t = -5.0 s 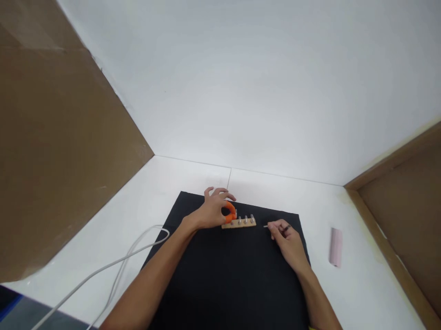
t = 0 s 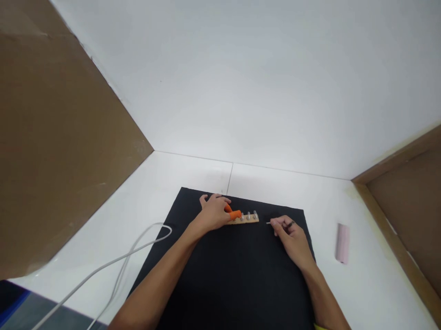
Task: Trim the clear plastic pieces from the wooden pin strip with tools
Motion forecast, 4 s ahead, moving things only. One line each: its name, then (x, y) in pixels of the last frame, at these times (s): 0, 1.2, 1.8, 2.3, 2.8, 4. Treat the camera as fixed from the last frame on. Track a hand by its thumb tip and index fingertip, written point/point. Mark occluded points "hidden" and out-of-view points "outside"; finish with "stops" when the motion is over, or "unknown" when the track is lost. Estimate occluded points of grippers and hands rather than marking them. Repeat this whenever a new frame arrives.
thin metal-tipped tool: (279, 223) (280, 223) (280, 223) (280, 223) (275, 231) (274, 230)
clear plastic tip on peg: (243, 216) (243, 216) (243, 216) (243, 216) (243, 214) (243, 207)
left hand: (235, 209)/(233, 201) (250, 231)/(243, 215) (245, 222)/(243, 218) (246, 222)/(243, 218) (244, 220)/(242, 216) (244, 213)/(243, 211)
right hand: (270, 221)/(270, 218) (271, 220)/(270, 218) (271, 220)/(270, 217) (270, 222)/(269, 218) (260, 229)/(259, 227) (259, 227)/(260, 230)

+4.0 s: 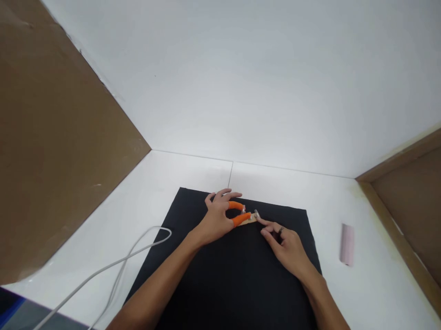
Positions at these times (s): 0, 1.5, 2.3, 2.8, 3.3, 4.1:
thin metal-tipped tool: (276, 233) (284, 160) (287, 164) (289, 174) (282, 180) (283, 180)
clear plastic tip on peg: (244, 210) (254, 165) (253, 171) (252, 171) (254, 173) (255, 175)
left hand: (245, 216)/(244, 214) (260, 175)/(257, 174) (259, 181)/(256, 180) (258, 181)/(255, 180) (256, 184)/(258, 184) (258, 185)/(259, 186)
right hand: (261, 230)/(262, 232) (284, 157)/(279, 164) (286, 166)/(283, 163) (284, 176)/(284, 171) (277, 178)/(278, 173) (281, 180)/(279, 173)

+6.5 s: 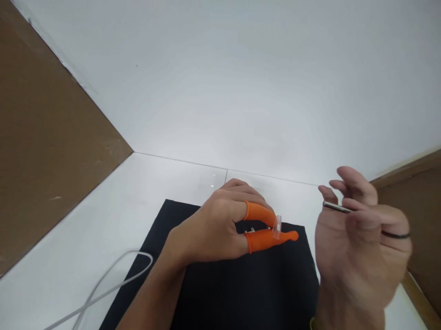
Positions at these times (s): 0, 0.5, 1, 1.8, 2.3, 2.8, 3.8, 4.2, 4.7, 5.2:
thin metal-tipped tool: (355, 214) (361, 214) (351, 219) (352, 216) (351, 221) (344, 240) (339, 226) (337, 231) (335, 217) (336, 226)
clear plastic tip on peg: (277, 226) (278, 224) (285, 225) (286, 225) stops
left hand: (283, 235)/(278, 233) (284, 234)/(279, 231) (286, 232)/(287, 234) (282, 229)/(287, 233) (283, 231)/(287, 234) (285, 231)/(286, 235) (285, 232)/(287, 232) stops
right hand: (349, 210)/(355, 219) (351, 208)/(362, 218) (337, 214)/(341, 222) (344, 210)/(349, 218) (342, 215)/(347, 223) (333, 230)/(339, 236) (325, 215)/(331, 221) (320, 219)/(325, 225) (323, 211)/(330, 219) (322, 218)/(326, 225)

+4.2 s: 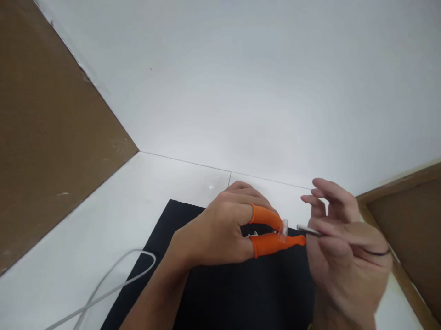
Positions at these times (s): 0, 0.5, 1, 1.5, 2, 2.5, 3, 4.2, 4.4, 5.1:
thin metal-tipped tool: (331, 237) (330, 224) (330, 233) (323, 239) (326, 224) (338, 219) (337, 218) (328, 243) (331, 219) (333, 209)
right hand: (315, 225)/(319, 231) (318, 217)/(324, 225) (317, 224)/(321, 231) (308, 229)/(313, 236) (313, 219)/(320, 224) (326, 212)/(333, 221) (323, 211)/(330, 218) (316, 233)/(319, 236) (322, 211)/(326, 221) (328, 200)/(330, 211)

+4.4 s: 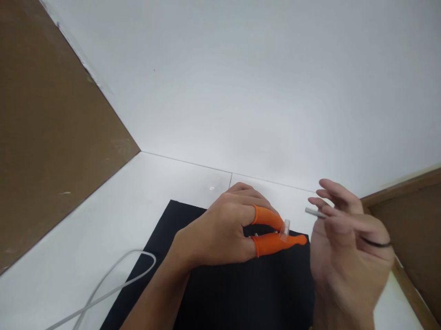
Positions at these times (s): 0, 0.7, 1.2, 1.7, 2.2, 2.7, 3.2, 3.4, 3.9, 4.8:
thin metal-tipped tool: (336, 221) (338, 211) (334, 214) (331, 238) (334, 240) (327, 254) (333, 241) (339, 222) (329, 240) (344, 214)
right hand: (326, 213)/(331, 223) (333, 201)/(334, 213) (324, 206)/(325, 219) (318, 226)/(324, 234) (319, 226)/(323, 236) (307, 240)/(312, 245) (323, 230)/(325, 234) (327, 213)/(331, 222) (313, 229)/(320, 235) (336, 207)/(338, 219)

